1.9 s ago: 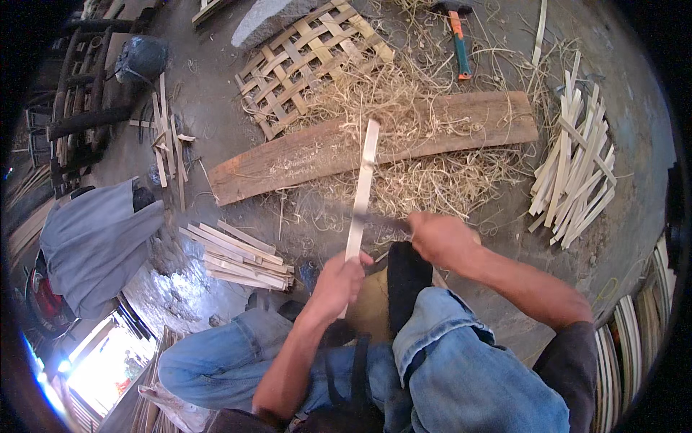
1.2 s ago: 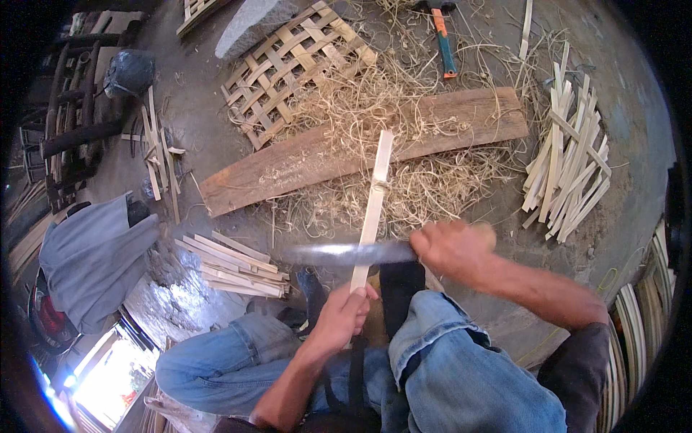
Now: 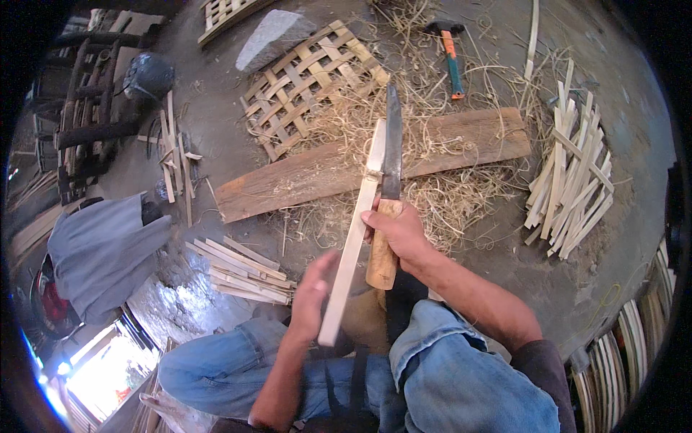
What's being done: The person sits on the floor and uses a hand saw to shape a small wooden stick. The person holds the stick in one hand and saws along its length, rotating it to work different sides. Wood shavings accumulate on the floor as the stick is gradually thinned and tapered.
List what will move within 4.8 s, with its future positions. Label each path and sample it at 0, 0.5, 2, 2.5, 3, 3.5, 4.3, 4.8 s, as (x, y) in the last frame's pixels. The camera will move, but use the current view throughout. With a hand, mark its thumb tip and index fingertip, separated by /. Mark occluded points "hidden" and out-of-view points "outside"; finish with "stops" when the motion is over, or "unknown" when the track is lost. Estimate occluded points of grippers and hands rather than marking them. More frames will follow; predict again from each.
flat bamboo strip: (357, 227) (266, 210) (259, 159) (254, 154) (257, 154) (257, 165) (265, 170) (269, 169)
long knife with wooden handle: (390, 179) (350, 190) (309, 160) (349, 177) (323, 166) (324, 154) (355, 179) (364, 179)
left hand: (328, 281)/(330, 249) (240, 193)/(262, 197) (196, 167)/(227, 147) (200, 162)/(232, 143) (215, 155)/(234, 143) (227, 177)/(242, 158) (226, 191)/(243, 164) (229, 197)/(245, 166)
right hand: (362, 216)/(369, 208) (357, 230)/(368, 210) (346, 213)/(349, 184) (361, 207)/(366, 187) (350, 208)/(357, 189) (350, 204)/(362, 189) (369, 215)/(383, 206) (379, 213)/(390, 202)

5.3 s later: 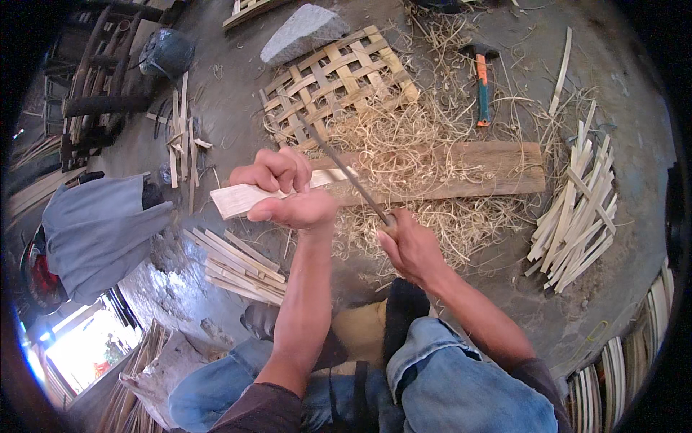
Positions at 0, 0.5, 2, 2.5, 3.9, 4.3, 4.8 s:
flat bamboo strip: (292, 187) (288, 189) (297, 200) (299, 202) (301, 203) (298, 202) (296, 191)
long knife with wooden handle: (353, 181) (367, 184) (348, 195) (341, 193) (374, 188) (348, 194) (338, 181)
left hand: (251, 215)/(269, 174) (248, 219)/(269, 177) (244, 252)/(273, 195) (250, 258)/(275, 199) (250, 262)/(280, 200) (244, 261)/(276, 201) (248, 231)/(268, 185)
right hand: (381, 231)/(395, 221) (378, 233)/(394, 221) (367, 229)/(385, 217) (372, 234)/(387, 220) (389, 215)/(407, 210) (381, 233)/(396, 219) (363, 227)/(381, 215)

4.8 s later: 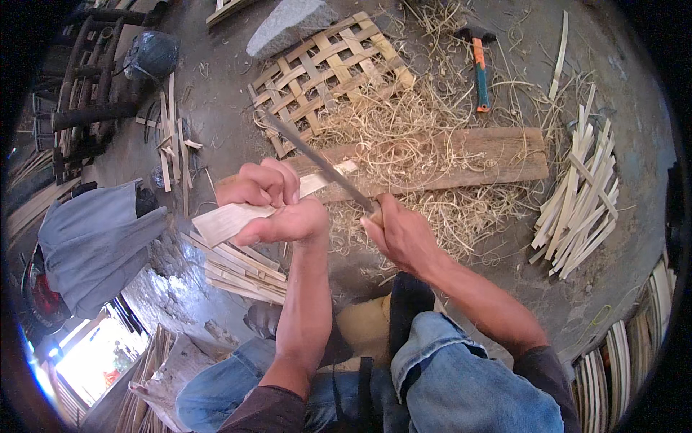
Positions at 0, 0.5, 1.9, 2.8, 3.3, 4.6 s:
flat bamboo strip: (290, 194) (369, 251) (309, 201) (325, 210) (349, 205) (385, 229)
long knife with wooden handle: (335, 175) (389, 180) (324, 224) (341, 209) (361, 181) (366, 217)
left hand: (240, 243)/(260, 189) (391, 368)/(402, 327) (227, 208)/(228, 191) (240, 227)/(253, 213) (286, 207)/(297, 200) (325, 218)/(329, 190)
right hand: (364, 223)/(382, 209) (364, 218)/(369, 209) (364, 301)/(372, 260) (377, 293)/(395, 256) (399, 292)/(421, 252) (387, 296)/(400, 254)

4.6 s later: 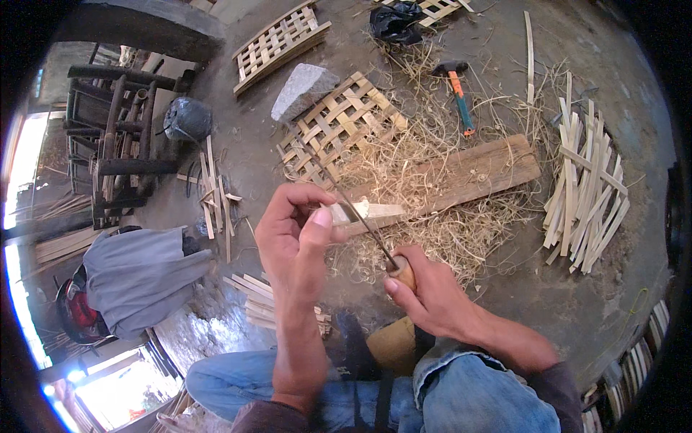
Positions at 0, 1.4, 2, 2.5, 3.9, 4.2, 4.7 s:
flat bamboo strip: (360, 212) (363, 207) (368, 201) (382, 198) (306, 226) (334, 197) (338, 178)
long knife with wooden handle: (365, 225) (369, 215) (419, 176) (379, 208) (426, 195) (389, 221) (394, 197)
left hand: (321, 205)/(325, 194) (324, 202)/(321, 195) (329, 201)/(324, 195) (350, 191)/(344, 184) (307, 202)/(286, 189) (309, 185)/(300, 168) (288, 172)/(315, 169)
right hand: (388, 284)/(398, 254) (408, 279)/(423, 255) (424, 257)/(436, 245) (417, 268)/(431, 242) (413, 219)/(418, 221) (410, 262)/(418, 241) (410, 249)/(418, 230)

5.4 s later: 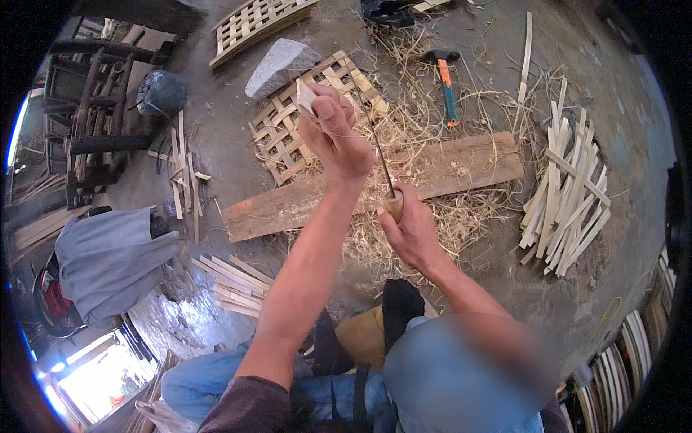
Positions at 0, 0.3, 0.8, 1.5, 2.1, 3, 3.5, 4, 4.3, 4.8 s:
flat bamboo strip: (333, 124) (330, 123) (326, 123) (330, 128) (401, 194) (312, 187) (293, 200) (303, 206) (303, 207) (321, 204)
long knife with wooden handle: (386, 171) (392, 193) (383, 192) (386, 180) (446, 144) (378, 175) (322, 216) (322, 223) (324, 224) (335, 184)
left hand: (314, 100)/(335, 112) (308, 95)/(334, 106) (305, 90)/(328, 112) (310, 106)/(335, 118) (382, 294)/(369, 273) (232, 165)/(256, 132) (226, 226)/(232, 179) (240, 208)/(259, 183) (246, 207)/(253, 214) (285, 198)/(290, 207)
right hand: (383, 212)/(396, 201) (385, 227)/(397, 214) (380, 222)/(394, 205) (380, 221)/(393, 212) (406, 169)/(412, 159) (379, 248)/(393, 219) (361, 293)/(367, 260) (366, 295)/(374, 262) (366, 294)/(378, 267) (384, 273)/(403, 251)

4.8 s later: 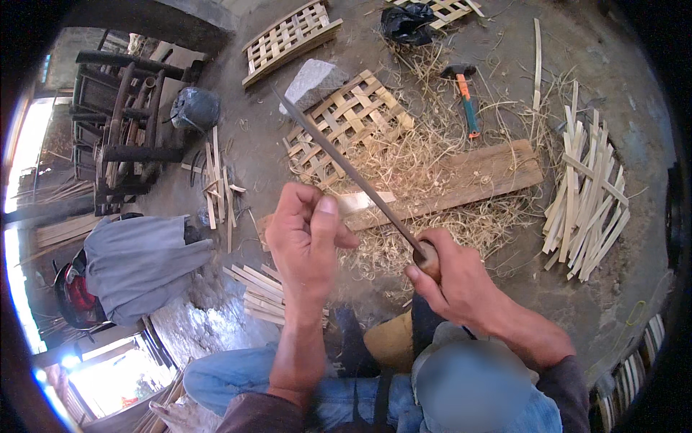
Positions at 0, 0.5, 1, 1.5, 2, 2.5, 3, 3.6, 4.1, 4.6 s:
flat bamboo strip: (355, 201) (373, 197) (377, 191) (390, 198) (385, 200) (385, 188) (384, 190) (378, 195) (369, 208) (360, 207)
long knife with wooden handle: (365, 188) (384, 191) (393, 195) (410, 207) (392, 208) (406, 193) (399, 192) (414, 219) (366, 256) (360, 251)
left hand: (324, 195)/(328, 205) (348, 191)/(349, 201) (359, 187)/(358, 197) (370, 187)/(367, 196) (366, 184)/(365, 185) (363, 192)/(355, 186) (365, 192)/(356, 186) (360, 197)/(350, 191) (332, 218)/(320, 212) (318, 217)/(309, 213)
right hand: (411, 268)/(428, 249) (422, 270)/(437, 250) (420, 268)/(433, 244) (423, 262)/(437, 241) (417, 270)/(433, 249) (425, 261)/(442, 240) (427, 259)/(442, 235) (421, 269)/(430, 253) (393, 300)/(401, 278) (391, 294)/(399, 274)

